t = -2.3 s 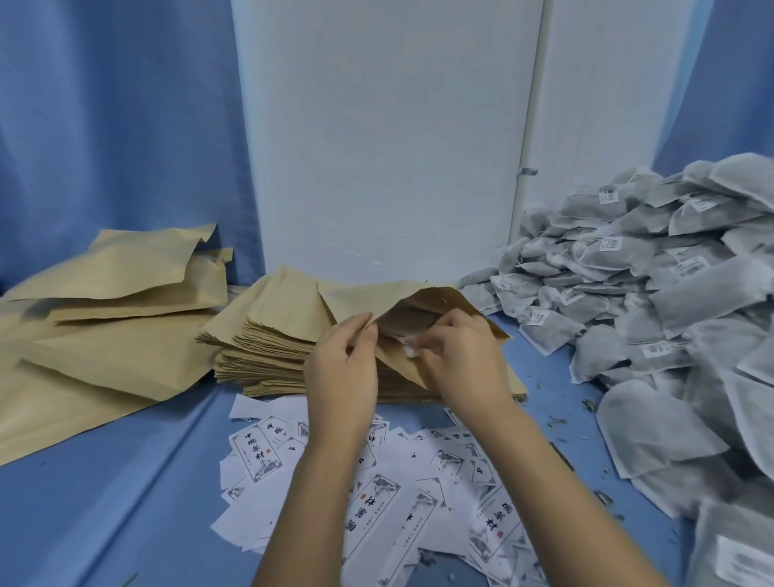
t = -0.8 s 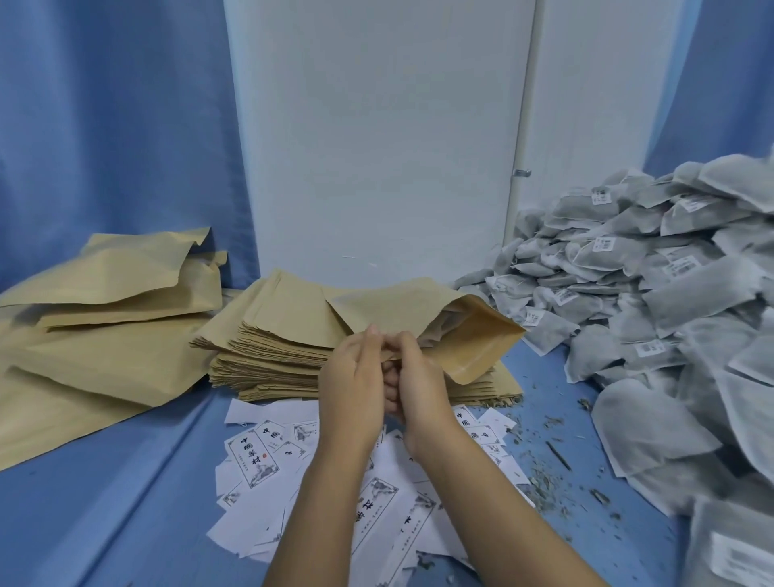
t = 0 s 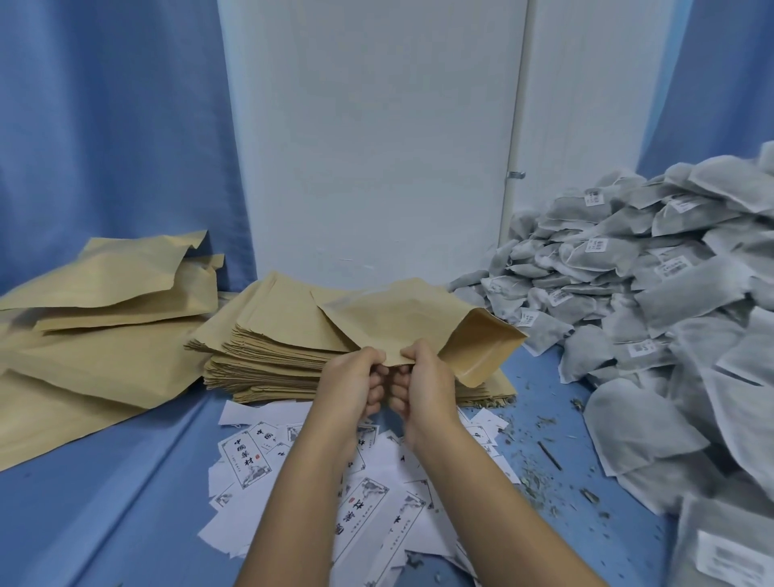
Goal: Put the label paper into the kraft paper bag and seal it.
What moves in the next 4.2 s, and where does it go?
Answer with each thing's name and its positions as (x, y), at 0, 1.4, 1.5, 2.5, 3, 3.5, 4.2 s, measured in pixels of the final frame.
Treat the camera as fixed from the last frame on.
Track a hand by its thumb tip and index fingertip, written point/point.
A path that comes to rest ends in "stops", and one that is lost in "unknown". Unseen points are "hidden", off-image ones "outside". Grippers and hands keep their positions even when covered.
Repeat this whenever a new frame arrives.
kraft paper bag: (411, 323) (387, 330) (384, 329) (344, 327) (328, 327) (314, 325) (320, 326)
left hand: (381, 356)/(380, 370) (382, 353)/(386, 369) (377, 354)/(379, 369) (366, 351)/(366, 367) (369, 357)/(369, 368) (379, 362)/(378, 381) (355, 358)/(364, 373)
right hand: (399, 352)/(405, 367) (395, 352)/(399, 373) (399, 356)/(407, 369) (393, 361)/(408, 373) (391, 368)/(407, 379) (381, 372)/(394, 383) (390, 364)/(401, 377)

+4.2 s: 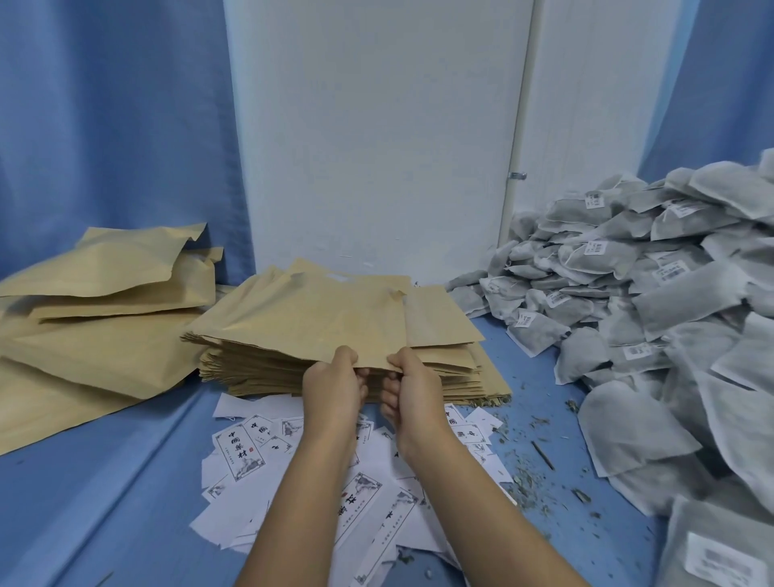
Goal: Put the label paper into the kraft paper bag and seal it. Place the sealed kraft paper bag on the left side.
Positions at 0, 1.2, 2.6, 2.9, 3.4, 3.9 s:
kraft paper bag: (317, 320) (372, 323) (291, 309) (176, 245) (90, 242) outside
left hand: (352, 353)/(360, 369) (335, 357)/(341, 373) (290, 342)/(274, 325) (174, 272)/(162, 257) (90, 257)/(99, 264) (122, 260)/(132, 251)
right hand: (386, 360)/(396, 373) (395, 363)/(406, 372) (355, 358)/(358, 345) (243, 276)/(254, 268) (148, 268)/(160, 273) (171, 263)/(169, 249)

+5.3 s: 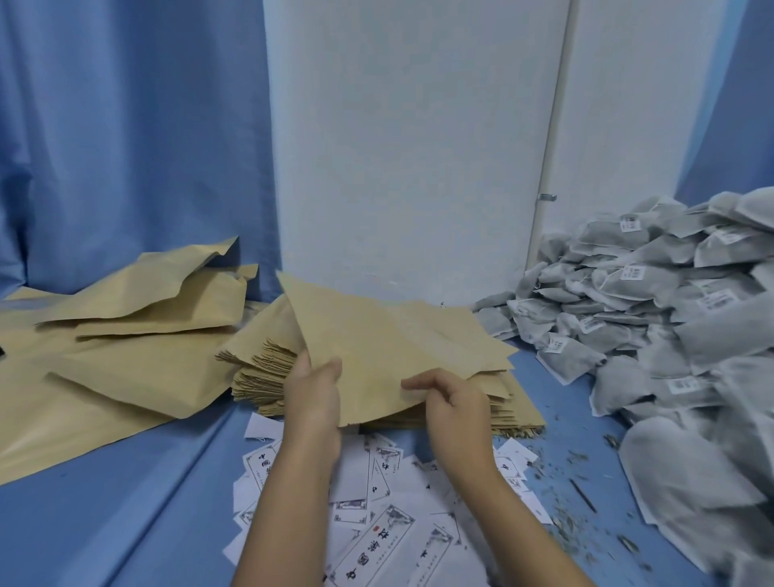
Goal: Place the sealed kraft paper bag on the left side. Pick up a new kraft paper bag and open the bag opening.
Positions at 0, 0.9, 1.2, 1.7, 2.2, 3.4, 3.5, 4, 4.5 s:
kraft paper bag: (381, 345) (392, 344) (393, 345) (398, 343) (423, 348) (385, 330) (386, 334) (398, 351) (409, 348)
left hand: (337, 360)/(338, 332) (420, 390)/(431, 368) (410, 391)/(418, 386) (413, 370)/(421, 362) (370, 407)/(396, 366) (368, 395)/(374, 367) (374, 396)/(376, 376) (354, 356)/(325, 305) (399, 343)/(398, 315)
right hand: (435, 398)/(400, 389) (429, 398)/(419, 380) (418, 402)/(425, 389) (426, 396)/(443, 389) (448, 378)/(440, 371) (467, 394)/(425, 336) (466, 395)/(426, 334) (475, 365)/(486, 325) (466, 334)/(469, 322)

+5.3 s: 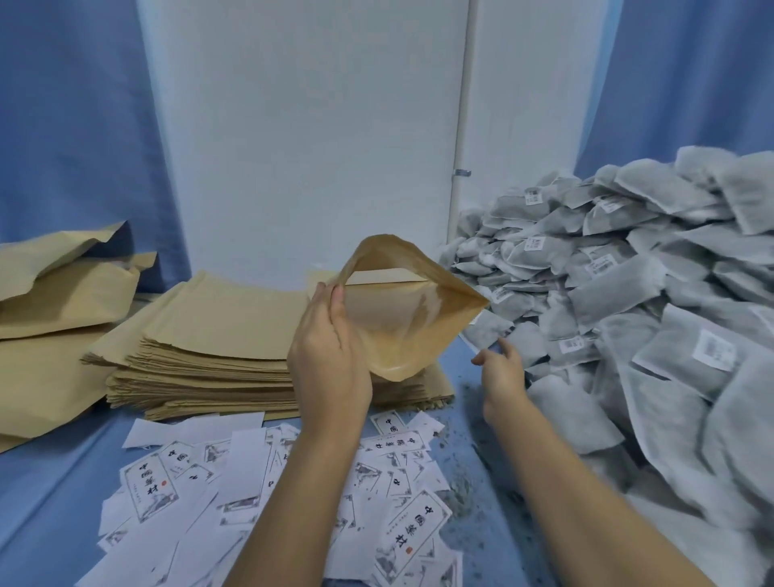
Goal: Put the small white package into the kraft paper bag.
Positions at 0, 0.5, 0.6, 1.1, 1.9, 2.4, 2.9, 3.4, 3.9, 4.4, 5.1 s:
kraft paper bag: (399, 309) (417, 314) (416, 313) (435, 307) (397, 308) (382, 304) (342, 285) (311, 294) (328, 316) (344, 321) (370, 308)
small white package: (525, 343) (520, 340) (509, 343) (470, 370) (470, 370) (443, 371) (408, 372) (360, 374) hidden hidden hidden
small white package: (572, 351) (572, 351) (572, 351) (574, 351) (494, 334) (463, 353) (450, 309) (387, 352) hidden hidden hidden
left hand: (333, 295)/(341, 284) (353, 298)/(366, 299) (349, 301)/(364, 301) (365, 296)/(381, 295) (325, 303)/(347, 311) (306, 301)/(327, 305) (266, 282)/(292, 299) (255, 295)/(258, 282) (317, 323)/(314, 311) (329, 323)/(327, 318) (331, 298)/(343, 302)
right hand: (480, 363)/(501, 340) (504, 357)/(530, 346) (504, 355)/(515, 341) (514, 334)/(530, 321) (505, 336)/(499, 344) (470, 358)/(490, 343) (469, 308)/(465, 290) (393, 337)/(370, 331) (357, 337)/(336, 331) (360, 315)/(356, 332) (465, 351)/(471, 360)

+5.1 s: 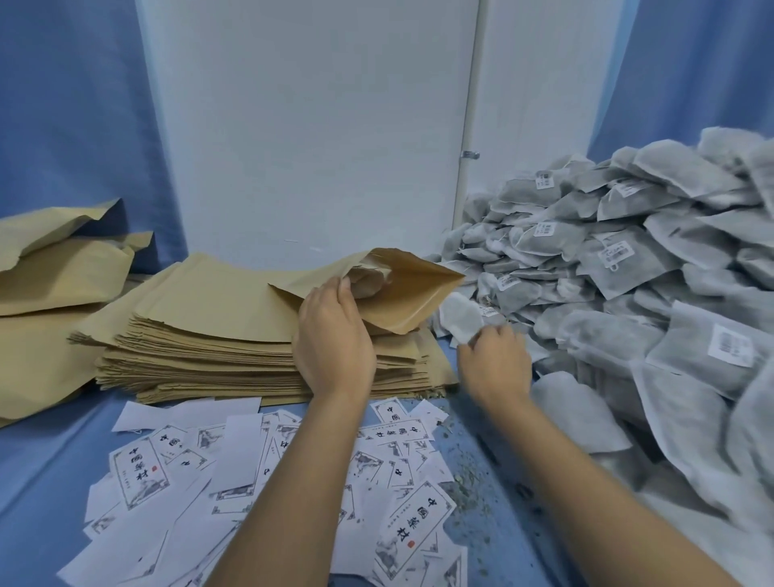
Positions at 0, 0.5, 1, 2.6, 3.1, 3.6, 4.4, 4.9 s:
kraft paper bag: (373, 290) (374, 290) (374, 283) (332, 300) (333, 303) (344, 303) stops
small white package: (461, 317) (461, 317) (462, 304) (360, 290) (347, 318) hidden hidden hidden
left hand: (331, 279)/(344, 284) (328, 280)/(338, 282) (326, 274)/(335, 271) (318, 300)/(308, 285) (321, 301)/(315, 290) (346, 304)/(340, 298) (316, 295)/(323, 289) (274, 289)/(291, 281)
right hand: (471, 338)/(476, 348) (481, 351)/(511, 330) (443, 338)/(454, 315) (395, 285)/(382, 279) (374, 300)/(367, 302) (364, 300)/(349, 307) (362, 304)/(360, 316) (437, 286)/(416, 297)

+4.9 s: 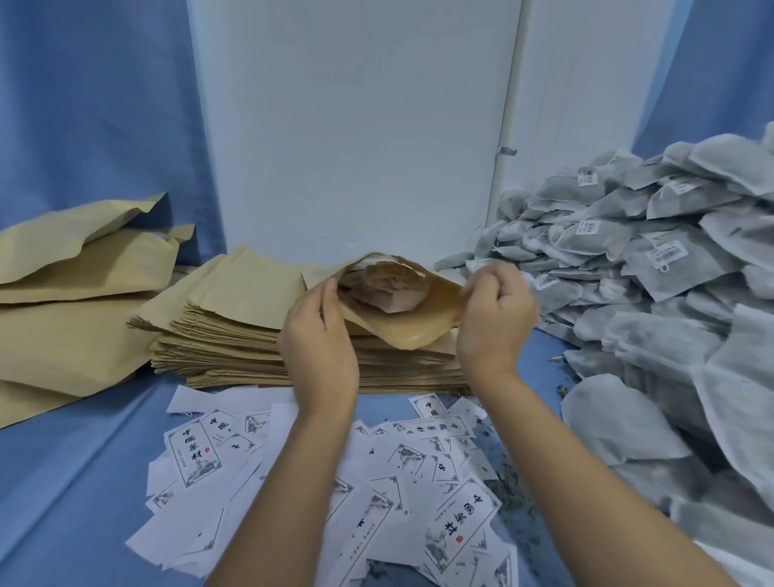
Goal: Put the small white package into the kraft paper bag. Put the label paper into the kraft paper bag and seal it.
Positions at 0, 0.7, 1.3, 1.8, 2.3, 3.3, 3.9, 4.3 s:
kraft paper bag: (389, 299) (401, 278) (407, 282) (396, 283) (412, 293) (398, 302) (387, 303) (388, 300)
small white package: hidden (490, 316) (513, 332) (462, 300) hidden hidden hidden hidden
white paper label: hidden hidden hidden hidden hidden (379, 464) (398, 294) (396, 309)
left hand: (324, 281)/(338, 273) (337, 261)/(348, 269) (361, 268)/(378, 290) (379, 278)/(395, 299) (399, 309)/(393, 296) (336, 301)/(344, 292) (331, 303)/(342, 296) (342, 306)/(356, 308)
right hand: (485, 282)/(464, 293) (493, 326)/(483, 324) (508, 330)/(528, 317) (475, 299)/(459, 274) (417, 289)/(413, 294) (338, 457)/(357, 432) (437, 273)/(424, 267) (408, 316)/(396, 314)

